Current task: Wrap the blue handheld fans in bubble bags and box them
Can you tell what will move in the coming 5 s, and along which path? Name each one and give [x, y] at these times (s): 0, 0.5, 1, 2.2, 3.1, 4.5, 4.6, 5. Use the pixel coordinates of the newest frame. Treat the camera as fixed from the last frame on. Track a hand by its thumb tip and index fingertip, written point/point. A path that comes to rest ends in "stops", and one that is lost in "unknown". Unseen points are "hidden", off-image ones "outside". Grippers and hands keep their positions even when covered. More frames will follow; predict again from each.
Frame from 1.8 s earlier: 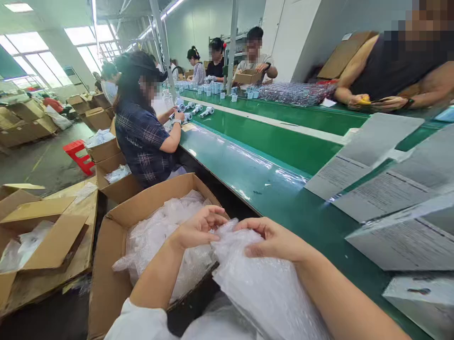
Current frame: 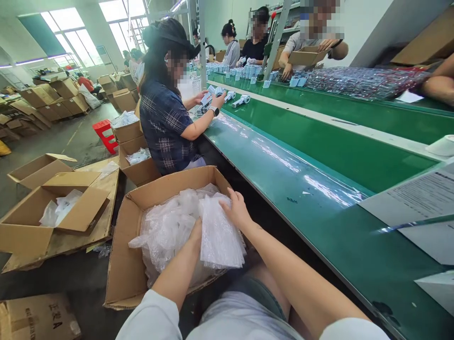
clear bubble bag: hidden hidden [160, 241] [234, 221] [325, 248] [259, 217] [247, 221] [235, 216]
right hand: [221, 202]/[226, 189] [218, 240]/[217, 234] [223, 247]/[220, 232] [258, 195]/[258, 193] [337, 201]/[326, 199] [266, 180]/[266, 180] [254, 184]/[253, 183] [237, 184]/[235, 183]

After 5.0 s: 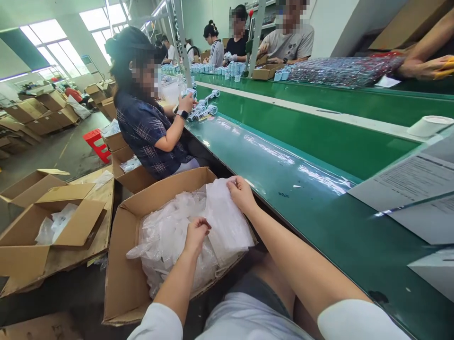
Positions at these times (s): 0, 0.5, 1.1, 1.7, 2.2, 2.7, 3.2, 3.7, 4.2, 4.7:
clear bubble bag: hidden hidden [192, 226] [220, 245] [220, 234] [214, 230] hidden hidden hidden hidden
clear bubble bag: hidden hidden hidden hidden hidden [180, 252] [197, 242] [213, 244] [215, 229] [217, 230]
left hand: [209, 218]/[206, 220] [216, 220]/[215, 221] [185, 222]/[183, 224] [202, 225]/[197, 214] [210, 202]/[208, 206] [177, 231]/[175, 234] [187, 251]/[192, 237] [205, 252]/[209, 243] [200, 214]/[200, 208] [193, 212]/[191, 209]
right hand: [227, 184]/[226, 183] [217, 224]/[214, 218] [208, 226]/[207, 218] [210, 223]/[210, 216] [222, 212]/[215, 207] [228, 239]/[223, 223] [203, 208]/[195, 219] [221, 188]/[220, 188] [237, 241]/[235, 236] [218, 221]/[216, 212]

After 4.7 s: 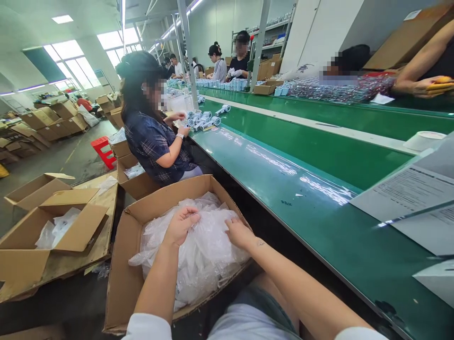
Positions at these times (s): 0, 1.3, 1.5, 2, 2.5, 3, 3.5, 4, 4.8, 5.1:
clear bubble bag: [200, 236] [215, 228] [217, 230] [225, 245] [228, 230] [221, 231] hidden hidden hidden hidden
clear bubble bag: hidden hidden hidden hidden hidden [195, 253] [225, 228] [230, 241] [222, 234] [219, 236]
left hand: [199, 216]/[197, 213] [190, 222]/[192, 226] [192, 225]/[194, 228] [214, 214]/[212, 215] [215, 212]/[214, 216] [196, 250]/[192, 248] [196, 217]/[192, 214] [201, 210]/[200, 213] [196, 213]/[194, 212] [173, 240]/[168, 238]
right hand: [222, 227]/[221, 218] [236, 231]/[243, 226] [251, 220]/[254, 214] [235, 214]/[237, 196] [215, 232]/[216, 218] [218, 233]/[220, 217] [224, 229]/[219, 224] [232, 242]/[227, 241] [231, 214]/[225, 206] [224, 248]/[217, 228]

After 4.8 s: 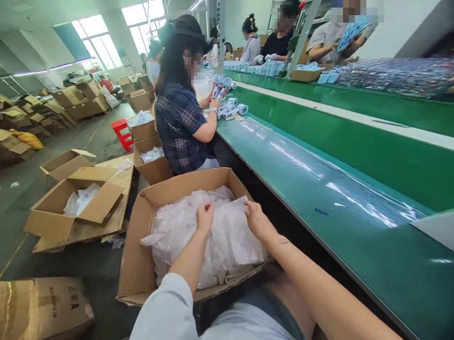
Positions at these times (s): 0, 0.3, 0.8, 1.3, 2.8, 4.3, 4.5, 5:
clear bubble bag: hidden [182, 234] [224, 230] [235, 251] [232, 233] hidden hidden hidden
clear bubble bag: hidden hidden hidden hidden [182, 214] [235, 236] [251, 241] [232, 223]
left hand: [210, 206]/[208, 204] [184, 229]/[179, 225] [225, 248]/[224, 254] [234, 216]/[226, 219] [188, 221]/[185, 220] [232, 224]/[225, 221] [234, 211]/[226, 203] [239, 237]/[235, 232]
right hand: [249, 213]/[243, 203] [236, 245]/[230, 224] [231, 209]/[221, 217] [241, 217]/[246, 219] [228, 223]/[228, 222] [259, 240]/[252, 200] [260, 204]/[260, 202] [236, 224]/[234, 214]

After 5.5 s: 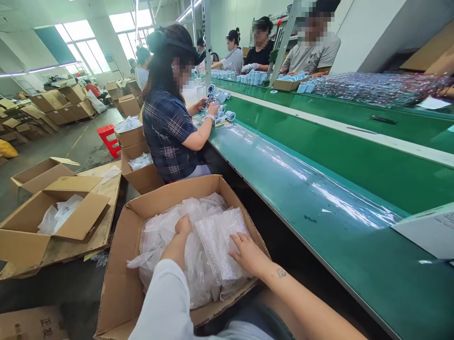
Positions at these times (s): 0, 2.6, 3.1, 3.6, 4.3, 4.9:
clear bubble bag: [190, 234] [234, 237] [247, 256] [234, 250] [253, 249] [260, 259]
right hand: [232, 252]/[231, 236] [255, 230]/[248, 221] [252, 211]/[248, 214] [245, 211]/[240, 205] [272, 211]/[236, 227] [270, 209]/[266, 211]

